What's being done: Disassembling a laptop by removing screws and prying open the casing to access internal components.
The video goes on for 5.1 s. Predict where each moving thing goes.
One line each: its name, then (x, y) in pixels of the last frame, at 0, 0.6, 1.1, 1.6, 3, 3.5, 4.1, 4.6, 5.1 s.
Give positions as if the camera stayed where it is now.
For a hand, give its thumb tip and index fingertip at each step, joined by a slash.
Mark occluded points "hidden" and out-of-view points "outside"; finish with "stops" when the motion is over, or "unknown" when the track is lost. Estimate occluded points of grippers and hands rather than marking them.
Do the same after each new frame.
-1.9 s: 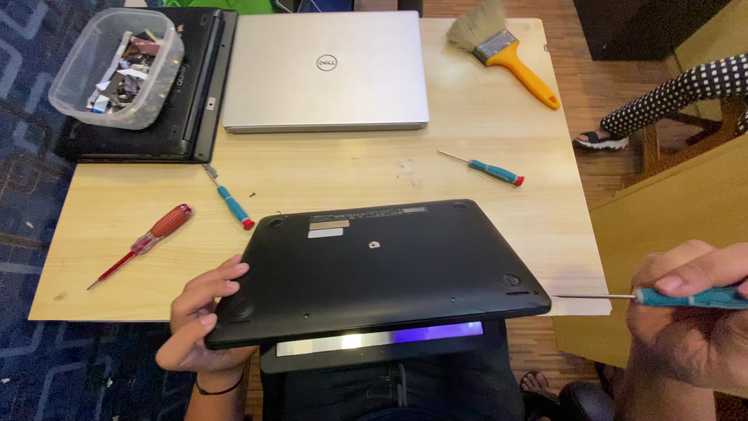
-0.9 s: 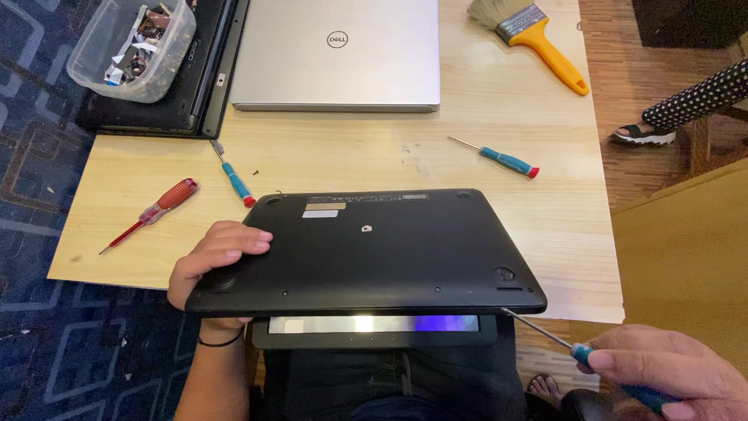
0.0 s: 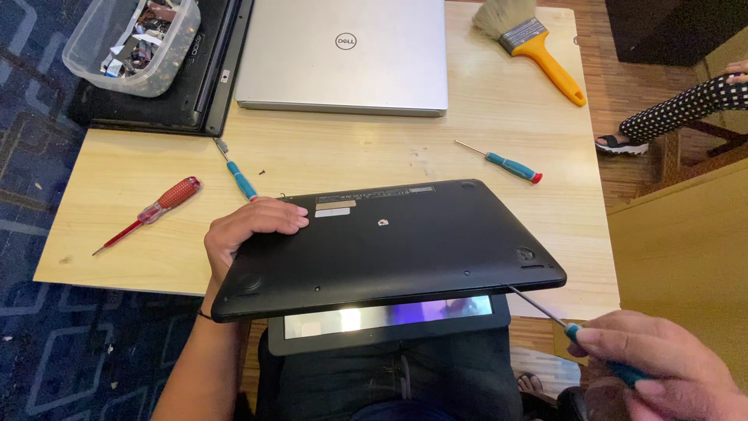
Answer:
black ASUS laptop: (386, 251) (385, 246) (390, 242) (394, 243) (409, 254) (409, 256) (410, 261) (403, 256) (405, 250)
teal flathead screwdriver with red cap: (590, 345) (567, 330) (602, 310) (619, 303) (572, 341) (591, 298) (592, 310) (572, 235) (534, 240)
left hand: (264, 252)/(294, 232) (259, 251)/(290, 230) (280, 235)/(297, 227) (280, 243)/(302, 234) (296, 314)/(318, 266) (300, 318)/(320, 270) (319, 343)/(332, 283) (287, 319)/(321, 292) (300, 316)/(276, 238)
right hand: (635, 383)/(580, 339) (577, 404)/(594, 384) (619, 340)/(631, 316) (626, 329)/(674, 308) (558, 356)/(610, 356) (589, 306)/(619, 284) (602, 324)/(619, 305) (595, 217)/(599, 206) (549, 215)/(561, 205)

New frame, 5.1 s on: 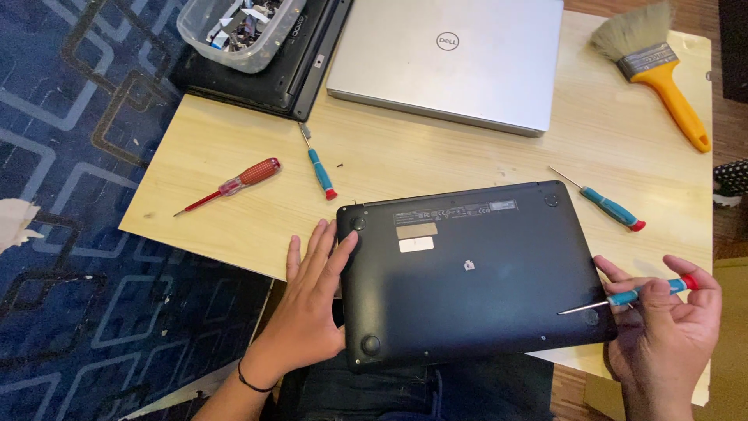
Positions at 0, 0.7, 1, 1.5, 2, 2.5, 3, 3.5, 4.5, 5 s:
teal flathead screwdriver with red cap: (629, 297) (619, 301) (617, 304) (641, 309) (670, 331) (539, 239) (443, 156) (439, 161) (424, 159) (424, 159)
teal precision screwdriver with red cap: (598, 199) (598, 199) (598, 199) (598, 199) (598, 199) (598, 199) (600, 235) (516, 259) (501, 268) (496, 266)
left hand: (357, 318)/(353, 238) (324, 321)/(353, 241) (350, 308)/(355, 238) (431, 369)/(450, 313) (452, 358)/(464, 307) (461, 242)/(484, 243) (403, 152)/(402, 154) (411, 158)/(411, 151) (459, 207)/(463, 206) (479, 263)/(494, 267)
right hand: (658, 275)/(671, 265) (646, 279)/(661, 272) (646, 283)/(662, 275) (667, 291)/(668, 291) (709, 315)/(718, 296) (588, 287)/(646, 234) (622, 241)/(620, 232) (539, 267)/(532, 253) (496, 283)/(549, 291) (537, 310)/(490, 270)

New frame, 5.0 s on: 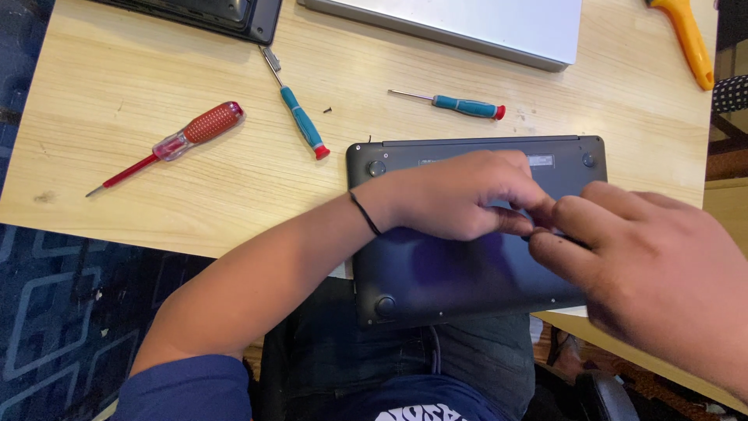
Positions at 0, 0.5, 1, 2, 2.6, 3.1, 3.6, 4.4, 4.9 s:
teal flathead screwdriver with red cap: (449, 103) (449, 103) (467, 105) (522, 135) (549, 178) (619, 378) (571, 353) (521, 345) (531, 347)
teal precision screwdriver with red cap: (540, 233) (582, 212) (620, 194) (630, 126) (637, 128) stops
left hand: (533, 235)/(550, 238) (532, 239)/(523, 227) (447, 115)/(453, 93) (471, 125)/(473, 126) (496, 160)/(506, 164) (510, 225)/(540, 175) (514, 201)/(534, 149) (542, 186)/(536, 142) (538, 187)/(534, 137)
right hand: (588, 278)/(540, 240) (534, 255)/(545, 238) (653, 194)/(637, 185) (655, 148)/(647, 138) (556, 196)/(552, 163) (587, 372)/(592, 372) (584, 384)/(570, 355) (519, 388)/(524, 348) (533, 374)/(530, 349)

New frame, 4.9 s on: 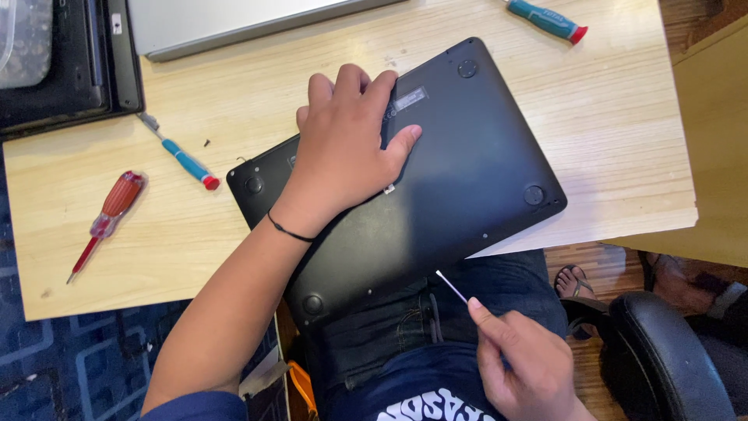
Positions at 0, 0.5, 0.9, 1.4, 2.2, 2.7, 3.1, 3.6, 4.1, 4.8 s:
black ASUS laptop: (397, 189) (396, 185) (398, 184) (449, 251) (468, 196) (442, 201) (443, 207) (460, 196) (468, 195) (477, 155)
teal flathead screwdriver with red cap: (466, 302) (457, 290) (471, 283) (533, 312) (526, 100) (457, 129) (435, 128) (471, 102) (495, 168) (551, 64)
left hand: (417, 134)/(394, 84) (413, 130)/(388, 78) (404, 176)/(393, 84) (425, 240)/(416, 164) (444, 239)/(400, 72) (349, 208)/(334, 123) (309, 145)/(341, 128) (361, 155)/(365, 21) (371, 155)/(327, 117) (365, 123)/(320, 78)
right hand: (485, 328)/(470, 303) (468, 323)/(462, 294) (461, 296)/(448, 266) (526, 327)/(498, 294) (492, 137)/(418, 69) (423, 163)/(367, 47) (406, 167)/(354, 108) (456, 141)/(417, 43) (467, 198)/(482, 188) (511, 118)/(529, 56)

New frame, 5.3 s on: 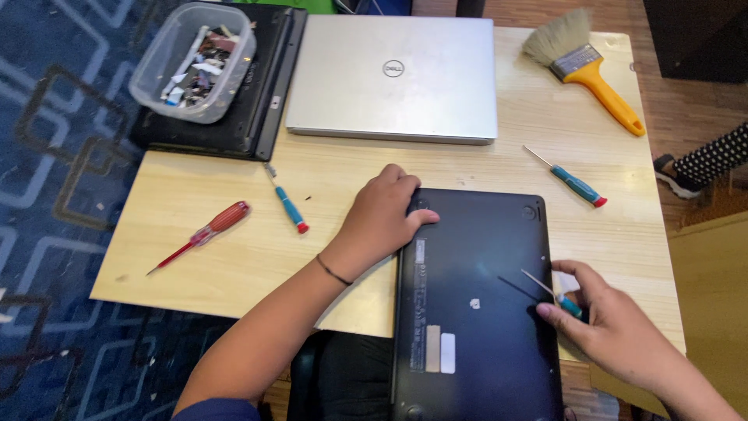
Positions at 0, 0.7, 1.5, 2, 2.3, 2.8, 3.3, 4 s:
black ASUS laptop: (477, 306) (478, 293) (467, 263) (463, 255) (459, 256) (466, 265) (469, 247) (454, 173)
teal flathead screwdriver with red cap: (561, 301) (546, 195) (471, 172) (466, 183) (508, 190) (608, 306) (626, 236) (487, 160)
left hand: (437, 216)/(414, 200) (396, 188)/(406, 197) (391, 179)/(397, 184) (396, 177)/(408, 161) (408, 183)/(410, 166) (426, 226)/(412, 166) (417, 221)/(407, 150) (372, 148)/(313, 82)
right hand: (542, 311)/(547, 270) (530, 205)/(524, 196) (463, 186)/(465, 171) (468, 191)/(463, 173) (503, 195)/(488, 177) (562, 308)/(552, 267) (564, 243)/(553, 215) (479, 190)/(416, 117)

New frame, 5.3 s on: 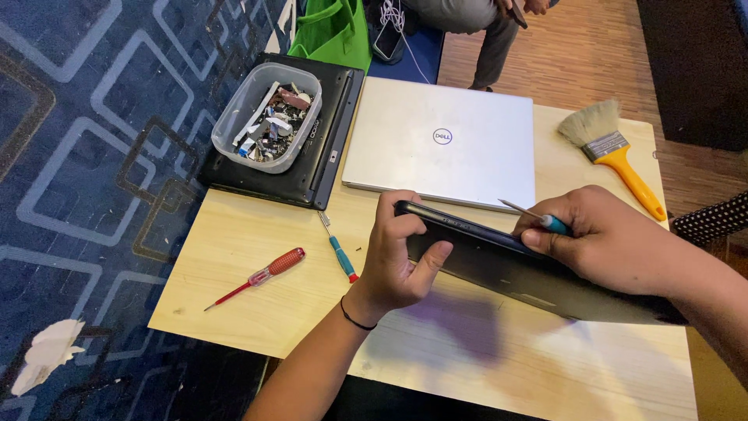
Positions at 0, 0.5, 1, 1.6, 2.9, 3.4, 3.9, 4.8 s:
black ASUS laptop: (526, 267) (518, 264) (522, 278) (503, 277) (472, 233) (488, 241) (483, 240) (487, 246)
teal flathead screwdriver with red cap: (546, 221) (535, 215) (532, 158) (539, 135) (497, 212) (480, 177) (489, 183) (493, 180)
left hand: (443, 243)/(423, 226) (443, 251)/(428, 221) (407, 309)/(402, 302) (419, 238)/(410, 259) (436, 248)/(419, 212) (445, 240)/(413, 204) (438, 244)/(422, 215) (444, 248)/(434, 220)
right hand: (520, 238)/(549, 263) (556, 243)/(536, 239) (558, 187)/(538, 180) (533, 154)/(520, 127) (537, 220)/(504, 204) (530, 157)/(487, 166) (551, 170)/(495, 174) (523, 145)/(507, 170)

